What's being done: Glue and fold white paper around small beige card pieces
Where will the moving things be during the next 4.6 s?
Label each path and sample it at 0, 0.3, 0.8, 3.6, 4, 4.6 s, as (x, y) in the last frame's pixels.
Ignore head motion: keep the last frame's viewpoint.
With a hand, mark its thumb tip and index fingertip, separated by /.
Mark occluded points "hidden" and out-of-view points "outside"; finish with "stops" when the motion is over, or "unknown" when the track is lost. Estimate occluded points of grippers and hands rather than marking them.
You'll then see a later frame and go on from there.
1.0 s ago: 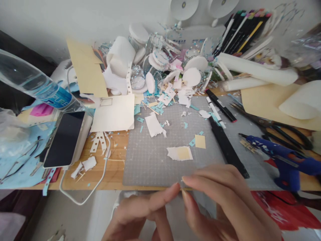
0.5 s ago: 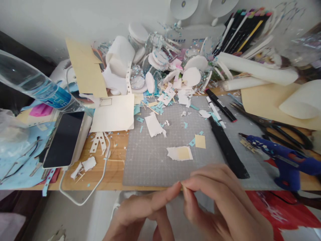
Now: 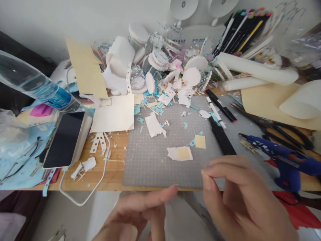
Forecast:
left hand: (131, 221)/(171, 191) (151, 201)/(160, 200) (157, 179)/(167, 191) (155, 176)/(163, 189) (166, 176)/(166, 173) (172, 152)/(173, 156)
right hand: (204, 176)/(205, 175) (201, 170)/(209, 164) (203, 175)/(202, 190) (214, 165)/(232, 171) (221, 160)/(225, 161) (199, 157)/(196, 149)

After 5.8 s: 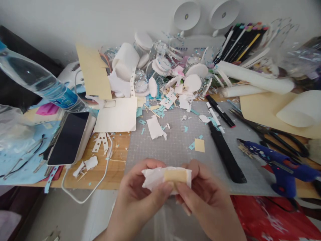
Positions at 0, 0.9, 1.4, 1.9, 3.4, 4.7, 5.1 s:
torn white paper with beige card: (168, 178) (169, 180) (171, 185) (172, 189) (174, 202) (187, 216) (185, 211)
left hand: (170, 181)/(163, 171) (171, 181)/(171, 173) (173, 187)/(170, 171) (172, 192)/(168, 181) (175, 192)/(173, 199) (176, 206)/(176, 216) (174, 193)/(172, 207)
right hand: (175, 179)/(186, 189) (171, 183)/(179, 172) (177, 193)/(181, 181) (176, 208)/(185, 188) (183, 209)/(170, 172) (178, 198)/(179, 171) (178, 186)/(175, 166)

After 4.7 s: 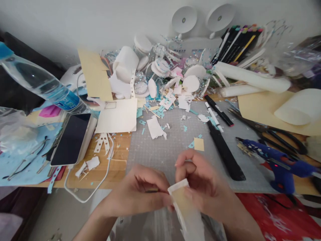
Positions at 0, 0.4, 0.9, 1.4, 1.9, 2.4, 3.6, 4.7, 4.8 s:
torn white paper with beige card: (186, 210) (185, 205) (174, 177) (172, 181) (167, 177) (171, 185) (170, 189) (166, 193) (167, 194)
left hand: (176, 200)/(176, 211) (173, 189)/(172, 203) (156, 180)/(163, 186) (169, 193)/(173, 188) (165, 184)/(168, 186) (166, 183)/(167, 184) (164, 180)/(164, 181) (159, 181)/(167, 178) (161, 188)/(167, 181)
right hand: (178, 193)/(178, 168) (178, 182)/(174, 164) (165, 192)/(171, 188) (171, 191)/(169, 184) (171, 178)/(173, 182) (172, 179)/(176, 182) (172, 178)/(173, 179) (176, 191)/(176, 189) (178, 190)/(177, 189)

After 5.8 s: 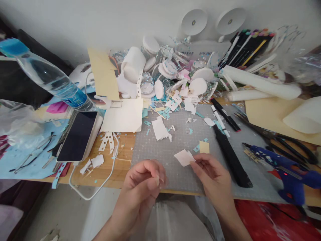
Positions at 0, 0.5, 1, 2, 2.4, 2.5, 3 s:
left hand: (159, 178)/(156, 182) (162, 180)/(159, 186) (179, 188)/(175, 190) (149, 191)/(152, 199) (153, 176)/(161, 188) (153, 176)/(162, 181) (151, 174)/(153, 175)
right hand: (192, 162)/(193, 160) (191, 161)/(192, 160) (190, 192)/(189, 182) (206, 178)/(208, 188) (185, 162)/(186, 159) (185, 162)/(184, 160) (183, 161)/(183, 154)

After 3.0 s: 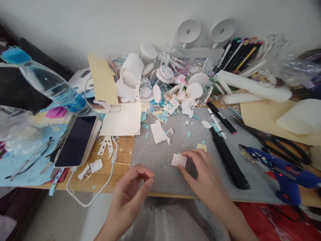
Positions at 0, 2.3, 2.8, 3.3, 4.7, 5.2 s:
torn white paper with beige card: (179, 161) (169, 168) (169, 169) (170, 167) (166, 166) (167, 166)
blue hot glue gun: (283, 171) (283, 171) (285, 171) (267, 194) (204, 177) (206, 180)
left hand: (150, 177)/(152, 179) (155, 174)/(161, 165) (164, 187)/(169, 172) (164, 181)/(168, 168) (165, 177)/(168, 166) (165, 177)/(168, 167)

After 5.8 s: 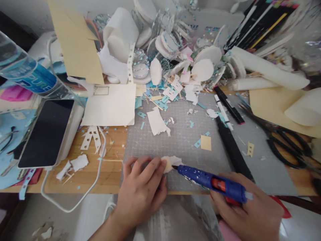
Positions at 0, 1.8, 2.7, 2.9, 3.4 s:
torn white paper with beige card: (168, 163) (172, 168) (176, 144) stops
blue hot glue gun: (216, 184) (288, 161) stops
left hand: (163, 176)/(167, 164) (160, 170)/(167, 152) (172, 139)/(166, 146) stops
right hand: (215, 184)/(217, 179) (241, 196)/(249, 190) (187, 129)/(183, 142) (184, 134)/(176, 144) (174, 150)/(175, 155)

